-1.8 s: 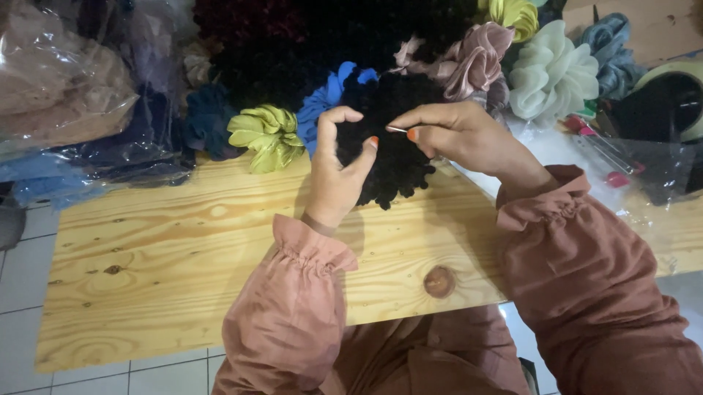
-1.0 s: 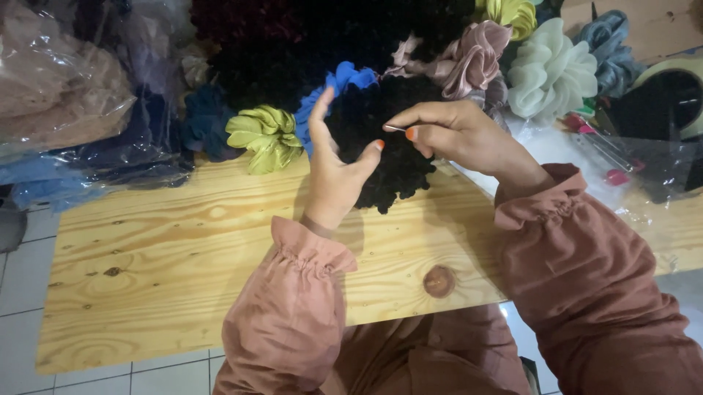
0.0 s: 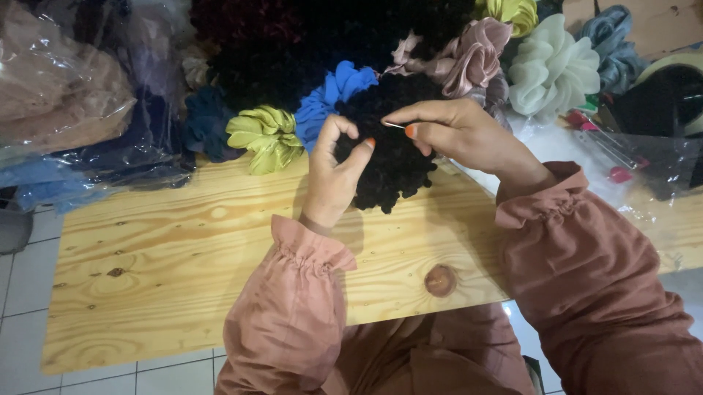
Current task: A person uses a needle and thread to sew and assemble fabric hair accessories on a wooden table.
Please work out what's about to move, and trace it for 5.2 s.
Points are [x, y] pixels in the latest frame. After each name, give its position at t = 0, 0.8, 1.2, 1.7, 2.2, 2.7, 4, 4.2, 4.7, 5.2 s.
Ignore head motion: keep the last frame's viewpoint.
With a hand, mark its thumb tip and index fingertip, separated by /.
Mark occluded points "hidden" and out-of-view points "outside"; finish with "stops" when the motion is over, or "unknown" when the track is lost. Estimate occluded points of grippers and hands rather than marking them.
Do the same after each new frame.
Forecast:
black ruffled fabric scrunchie: [389, 144] [381, 149] [386, 159] [383, 156] [376, 144] [378, 149] [379, 148] [380, 147] [379, 153] [385, 150]
thin metal needle tool: [397, 126] [396, 131] [393, 134] [394, 134] [415, 120] [398, 138] [402, 127] [408, 123] [405, 127] [400, 131]
left hand: [368, 140]/[354, 134] [340, 127]/[350, 119] [386, 142]/[359, 125] [381, 143]/[347, 112] [364, 146]/[338, 103] [369, 133]/[350, 127] [368, 146]/[356, 128] [364, 146]/[353, 125] [382, 137]/[372, 120] [387, 138]/[364, 120]
right hand: [411, 129]/[386, 118] [413, 138]/[382, 123] [408, 137]/[380, 127] [409, 136]/[382, 125] [430, 125]/[401, 111] [412, 142]/[387, 125] [418, 131]/[391, 118] [424, 126]/[396, 116] [417, 128]/[390, 114] [413, 133]/[387, 121]

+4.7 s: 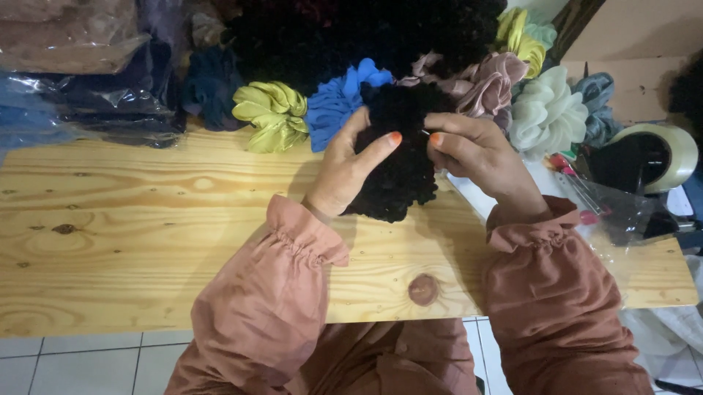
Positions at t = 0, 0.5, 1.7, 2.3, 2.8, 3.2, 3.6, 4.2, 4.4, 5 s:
black ruffled fabric scrunchie: [397, 153] [402, 151] [409, 143] [411, 143] [415, 143] [414, 142] [414, 144] [414, 152] [411, 151] [411, 147]
thin metal needle tool: [426, 133] [422, 135] [436, 127] [447, 124] [420, 134] [426, 133] [433, 124] [413, 161] [418, 153] [437, 147]
left hand: [406, 137]/[397, 119] [404, 141]/[385, 118] [410, 141]/[409, 139] [403, 155]/[417, 89] [403, 161]/[423, 96] [396, 150]/[406, 94] [393, 148]/[386, 119] [400, 133]/[380, 129] [394, 131]/[383, 132] [383, 135]/[375, 123]
right hand: [438, 137]/[413, 118] [435, 140]/[410, 123] [445, 130]/[422, 121] [460, 133]/[435, 111] [434, 139]/[415, 124] [441, 140]/[418, 128] [452, 133]/[427, 107] [426, 166]/[401, 132] [435, 158]/[409, 133] [450, 152]/[424, 139]

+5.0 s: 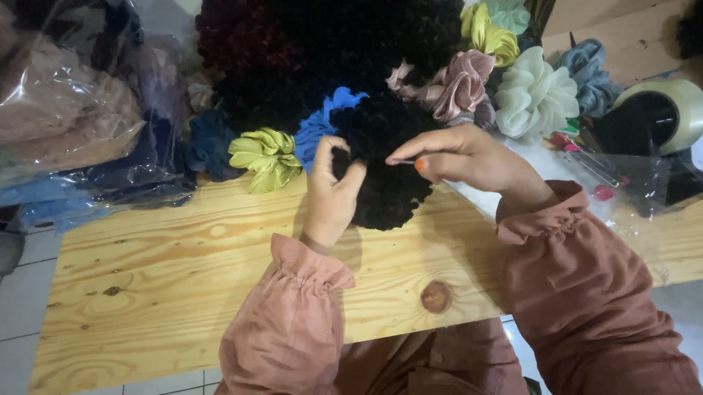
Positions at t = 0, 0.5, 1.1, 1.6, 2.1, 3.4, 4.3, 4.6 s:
thin metal needle tool: [405, 161] [402, 145] [399, 145] [402, 148] [399, 147] [395, 165] [393, 151] [400, 152]
left hand: [361, 158]/[349, 149] [366, 170]/[373, 141] [371, 162]/[376, 162] [374, 162]/[377, 138] [379, 162]/[378, 138] [360, 159]/[354, 140] [377, 164]/[359, 154] [367, 159]/[348, 141]
right hand: [419, 163]/[392, 156] [421, 148]/[390, 136] [419, 148]/[391, 134] [416, 148]/[390, 139] [414, 148]/[389, 140] [410, 166]/[382, 149] [408, 154]/[386, 144] [412, 154]/[390, 146]

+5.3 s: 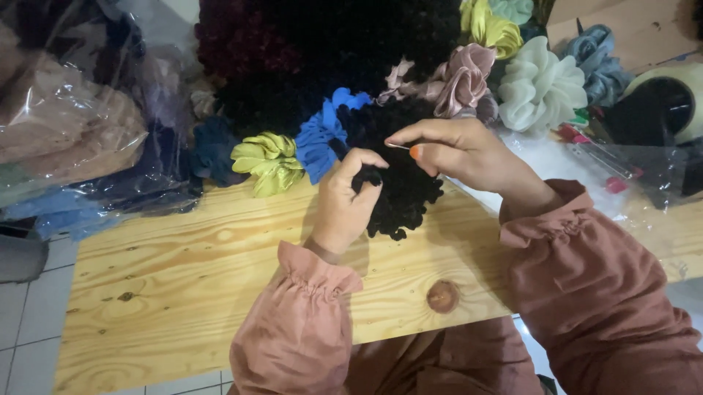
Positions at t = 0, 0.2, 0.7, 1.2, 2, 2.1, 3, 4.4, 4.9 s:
left hand: [375, 176]/[385, 163] [375, 179]/[386, 164] [371, 174]/[377, 158] [368, 157]/[328, 135] [380, 178]/[358, 140] [380, 174]/[357, 135] [368, 160]/[351, 144] [380, 167]/[352, 146] [382, 173]/[359, 145]

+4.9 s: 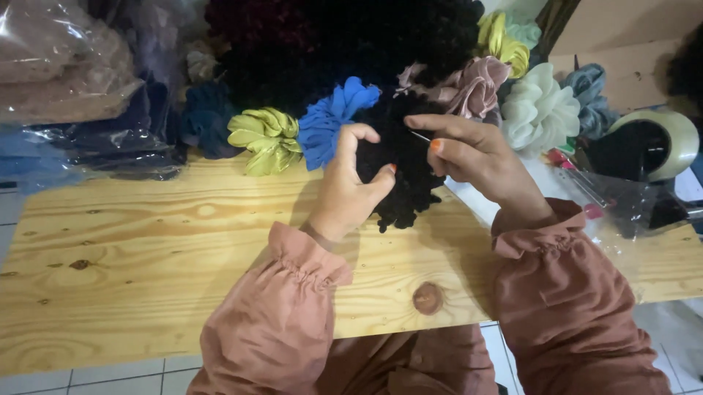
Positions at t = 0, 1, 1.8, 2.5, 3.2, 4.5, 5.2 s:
thin metal needle tool: [422, 137] [419, 139] [407, 148] [422, 141] [423, 147] [427, 144] [422, 153]
left hand: [392, 167]/[373, 135] [386, 150]/[389, 155] [392, 160]/[395, 129] [386, 159]/[384, 131] [384, 153]/[375, 144] [376, 160]/[375, 142] [387, 161]/[371, 160]
right hand: [439, 144]/[413, 120] [440, 144]/[412, 122] [424, 152]/[400, 138] [439, 148]/[411, 127] [437, 154]/[412, 135] [443, 152]/[418, 126] [438, 156]/[411, 137]

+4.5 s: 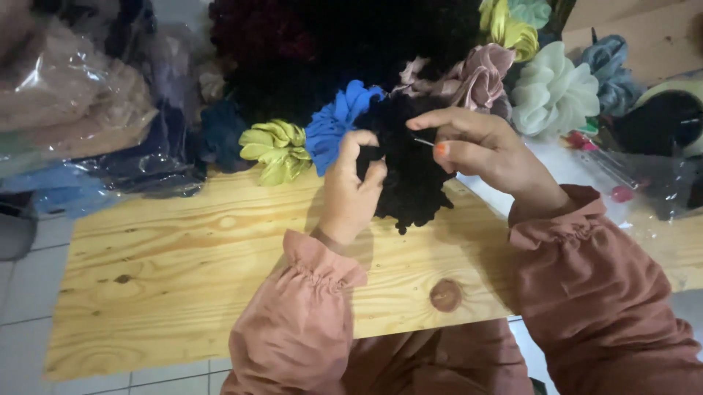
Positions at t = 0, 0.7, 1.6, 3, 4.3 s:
thin metal needle tool: [425, 143] [420, 152] [411, 148] [410, 167] [413, 151]
left hand: [379, 161]/[376, 144] [390, 161]/[373, 162] [388, 159]/[367, 162] [362, 146]/[366, 136] [400, 164]/[375, 136]
right hand: [442, 149]/[415, 125] [437, 154]/[408, 137] [430, 152]/[405, 145] [426, 170]/[403, 155] [430, 155]/[403, 145]

